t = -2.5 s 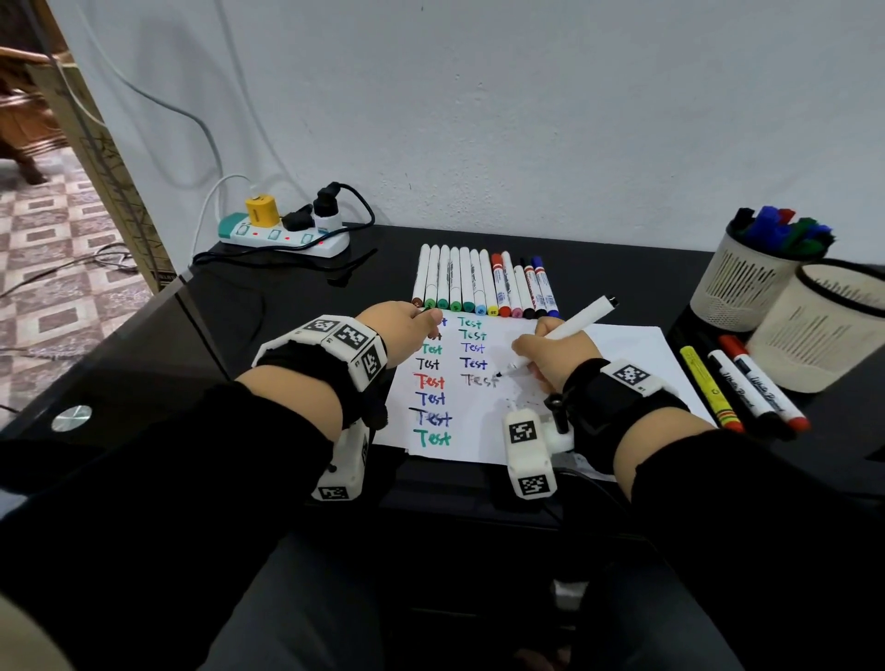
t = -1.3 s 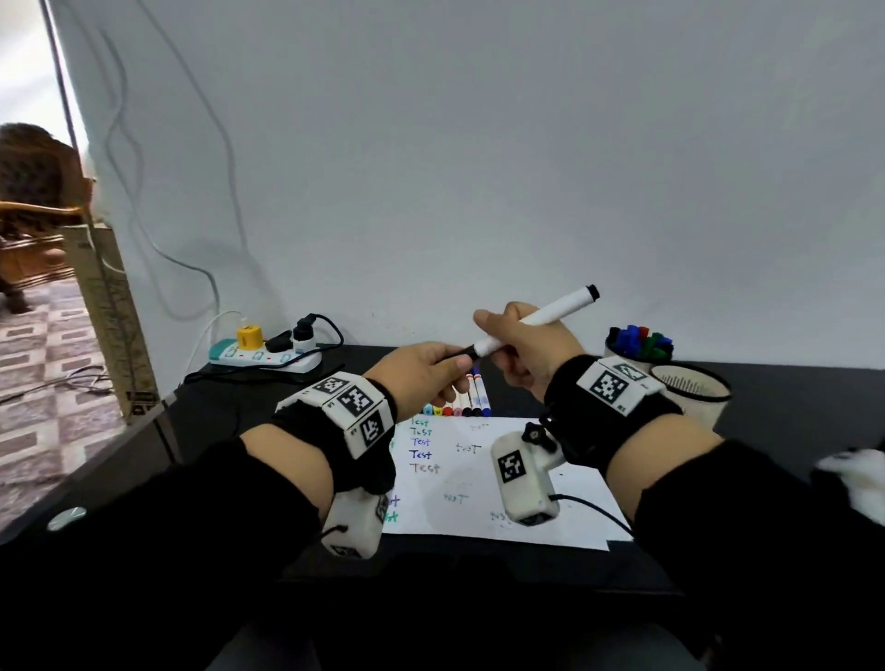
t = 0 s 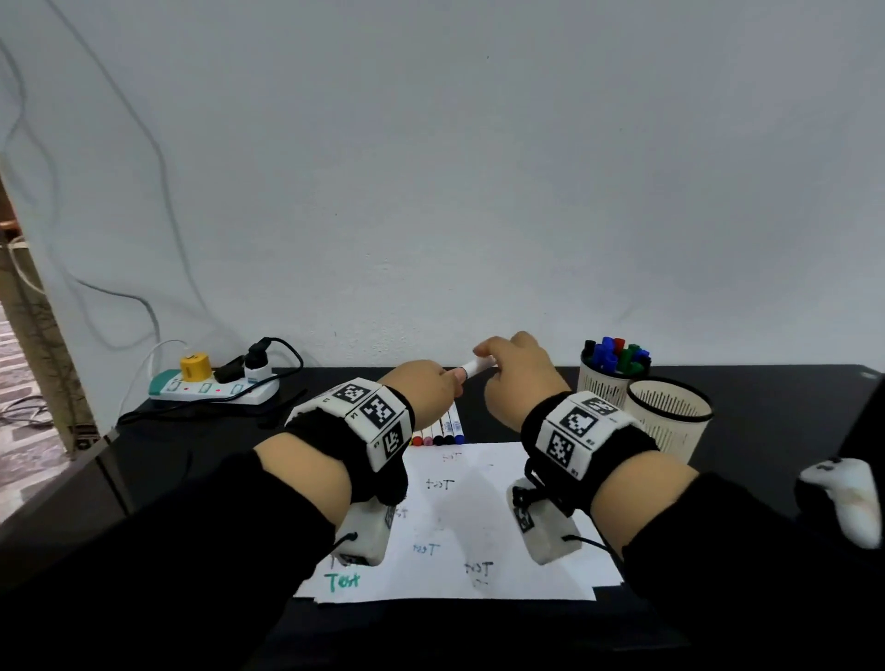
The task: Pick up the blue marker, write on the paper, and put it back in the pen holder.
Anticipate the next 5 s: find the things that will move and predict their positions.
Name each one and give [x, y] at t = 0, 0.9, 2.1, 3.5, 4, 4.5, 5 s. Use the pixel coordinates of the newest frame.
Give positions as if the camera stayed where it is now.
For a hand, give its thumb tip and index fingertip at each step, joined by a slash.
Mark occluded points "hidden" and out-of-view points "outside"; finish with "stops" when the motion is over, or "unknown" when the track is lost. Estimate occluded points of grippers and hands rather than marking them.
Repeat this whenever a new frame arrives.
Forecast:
white marker with black cap: [478, 365] [645, 337] hidden hidden hidden hidden hidden
blue whiteboard marker: [455, 421] [455, 421] [455, 421] [455, 421] [458, 404] [452, 396] [449, 384]
left hand: [462, 367]/[456, 399] [536, 501]/[514, 440] [532, 502]/[513, 442] [397, 524]/[401, 462] [398, 522]/[403, 461] [405, 472]/[394, 411] [419, 416]/[415, 417]
right hand: [500, 371]/[478, 347] [639, 332]/[638, 339] [619, 358]/[617, 360] [448, 423]/[457, 421] [456, 425]/[469, 428] [475, 380]/[469, 392] [466, 353]/[474, 372]

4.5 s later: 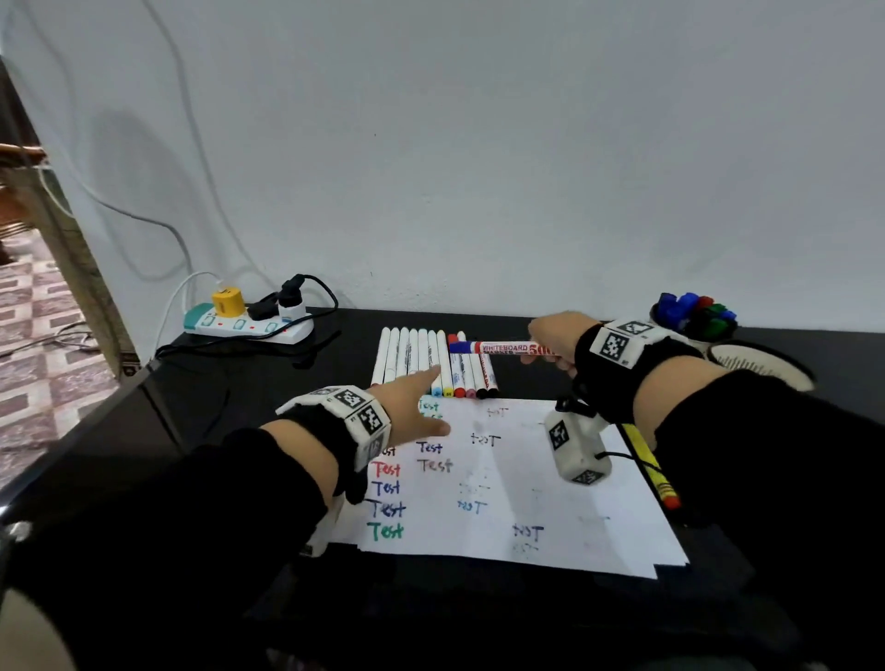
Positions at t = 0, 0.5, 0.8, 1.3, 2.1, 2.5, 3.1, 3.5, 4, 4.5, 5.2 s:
blue whiteboard marker: [503, 347] [508, 334] [511, 338] [492, 362] [476, 352] [468, 350] [528, 365] [499, 421] [492, 435] stops
left hand: [452, 426]/[439, 360] [475, 370]/[469, 370] [471, 386]/[455, 409] [444, 405]/[447, 445] [437, 386]/[432, 432] [427, 390]/[419, 434] [398, 385]/[388, 400] [382, 395]/[369, 405] [387, 405]/[373, 416] [389, 411]/[376, 421] [391, 414]/[376, 425]
right hand: [532, 332]/[524, 344] [531, 300]/[542, 323] [478, 332]/[496, 363] [460, 356]/[476, 389] [451, 353]/[456, 375] [458, 345]/[455, 366] [474, 360]/[483, 382] [466, 422]/[470, 434] [456, 433]/[468, 449] [456, 445]/[473, 452] [462, 445]/[480, 450]

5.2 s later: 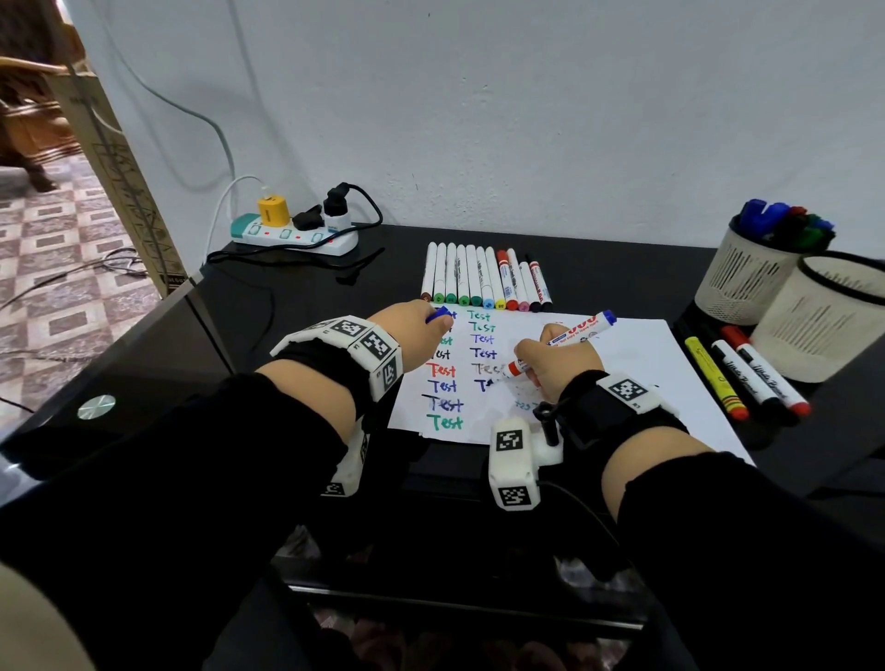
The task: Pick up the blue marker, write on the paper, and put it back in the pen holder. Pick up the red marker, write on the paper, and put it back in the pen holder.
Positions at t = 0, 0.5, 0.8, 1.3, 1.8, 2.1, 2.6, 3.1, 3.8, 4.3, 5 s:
blue whiteboard marker: [556, 344] [560, 346] [564, 345] [568, 344] [581, 340] [607, 246] [613, 199] [649, 187] [644, 200] outside [862, 267]
left hand: [449, 313]/[431, 327] [449, 313]/[432, 331] [449, 314]/[432, 332] [449, 315]/[431, 331] [455, 321]/[441, 322] [476, 306]/[476, 308] [530, 265]/[540, 275] [563, 216]/[564, 251] [612, 193]/[587, 245] [680, 322]/[637, 300] [657, 393]/[623, 330]
right hand: [519, 349]/[540, 353] [524, 353]/[546, 351] [526, 353]/[549, 350] [530, 351]/[550, 351] [542, 339]/[549, 354] [548, 249]/[575, 257] [554, 213]/[603, 215] [591, 201]/[637, 200] [619, 210]/[614, 191] [877, 198]/[875, 207] [837, 262]/[848, 272]

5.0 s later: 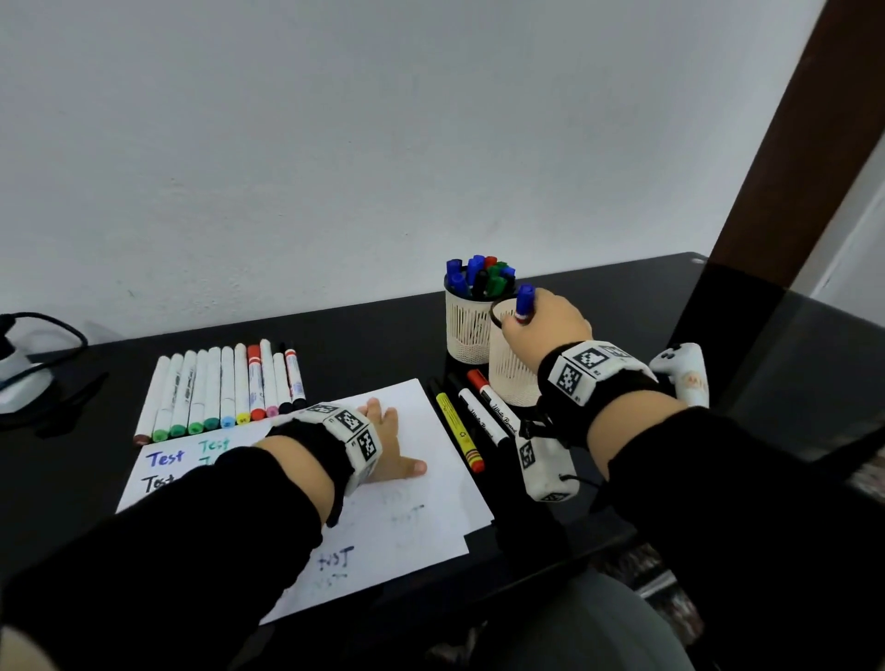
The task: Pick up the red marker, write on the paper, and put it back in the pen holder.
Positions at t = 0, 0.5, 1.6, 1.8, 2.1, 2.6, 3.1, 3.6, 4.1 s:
black whiteboard marker with red label: [297, 370] [297, 370] [297, 370] [297, 370] [297, 370] [299, 341] [272, 352] [247, 355] [255, 370]
left hand: [419, 463]/[383, 402] [420, 462]/[384, 402] [235, 540]/[240, 442] [235, 540]/[241, 440] [236, 541]/[241, 441] [235, 537]/[238, 441] [223, 420]/[196, 344] [185, 411]/[192, 399] [206, 450]/[193, 465]
right hand: [508, 311]/[519, 316] [509, 298]/[518, 291] [270, 367]/[274, 365] [287, 381]/[296, 378] [299, 396]/[312, 393] [298, 362]/[308, 368] [307, 333]/[293, 361] [270, 304]/[271, 330] [223, 371]/[235, 399]

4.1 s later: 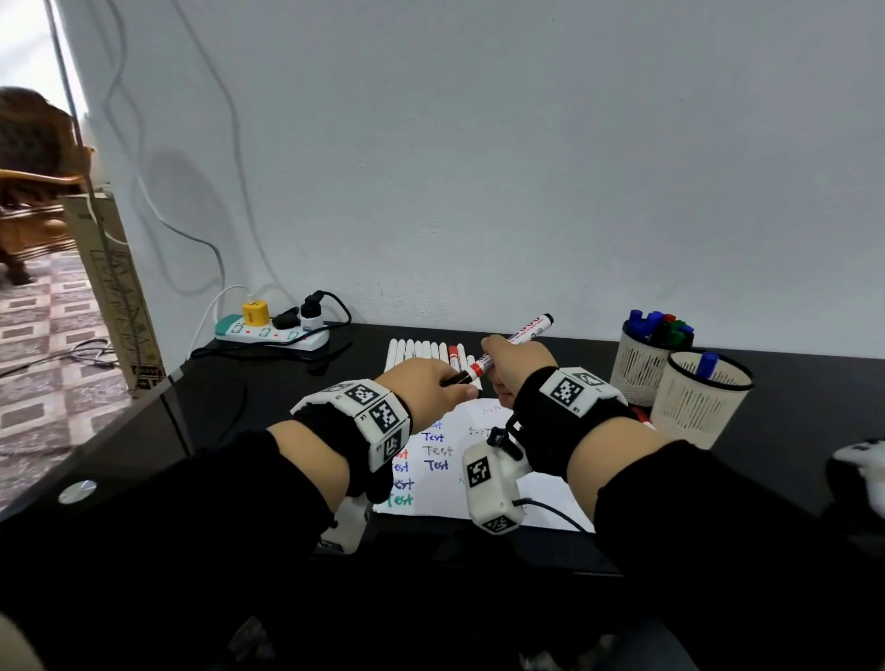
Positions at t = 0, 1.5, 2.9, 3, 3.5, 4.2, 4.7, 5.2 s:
black whiteboard marker with red label: [502, 349] [529, 349] [484, 438] [485, 438] [489, 438] [498, 436] stops
left hand: [476, 386]/[456, 397] [420, 374]/[419, 410] [412, 408]/[397, 415] [412, 408]/[397, 416] stops
right hand: [484, 344]/[494, 362] [515, 339]/[516, 356] [442, 435]/[465, 453] [450, 438]/[472, 449] [460, 447]/[479, 448] [470, 446]/[485, 446] stops

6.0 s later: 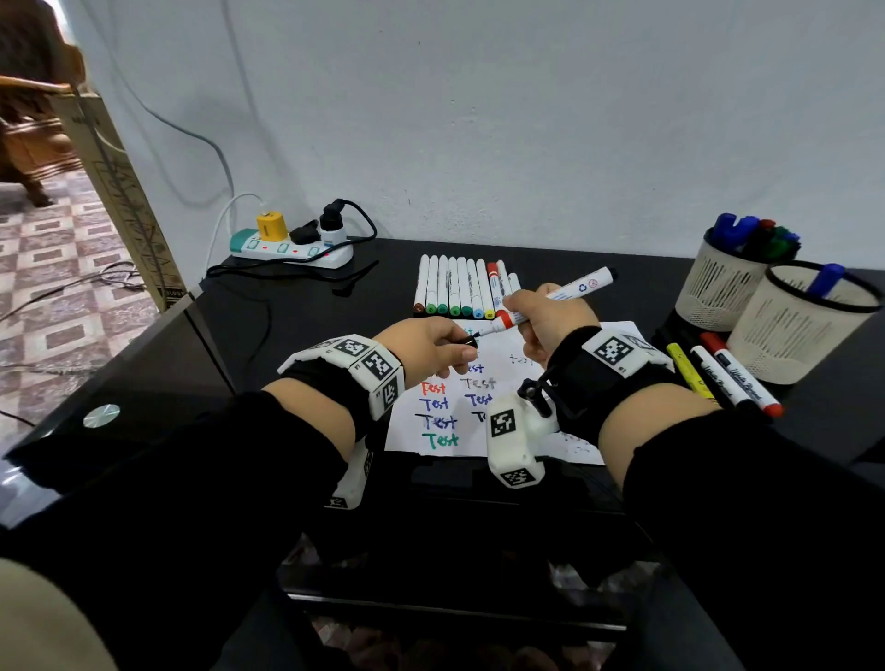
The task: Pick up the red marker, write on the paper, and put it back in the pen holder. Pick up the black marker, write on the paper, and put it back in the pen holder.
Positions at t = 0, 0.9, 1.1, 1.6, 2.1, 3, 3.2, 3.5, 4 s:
black whiteboard marker with red label: [539, 303] [504, 291] [507, 289] [499, 246] [534, 247] [838, 265] [813, 268] [804, 274] [802, 270]
left hand: [476, 348]/[472, 349] [457, 323]/[461, 342] [455, 321]/[460, 341] [454, 276]/[455, 299] [519, 248]/[497, 276] [629, 396]/[602, 338] stops
right hand: [504, 302]/[531, 308] [480, 297]/[483, 302] [481, 295]/[484, 296] [486, 230]/[489, 259] [536, 237]/[531, 231] [817, 257]/[822, 255] [801, 263]/[809, 271] [797, 267]/[802, 271] [789, 254]/[800, 253]

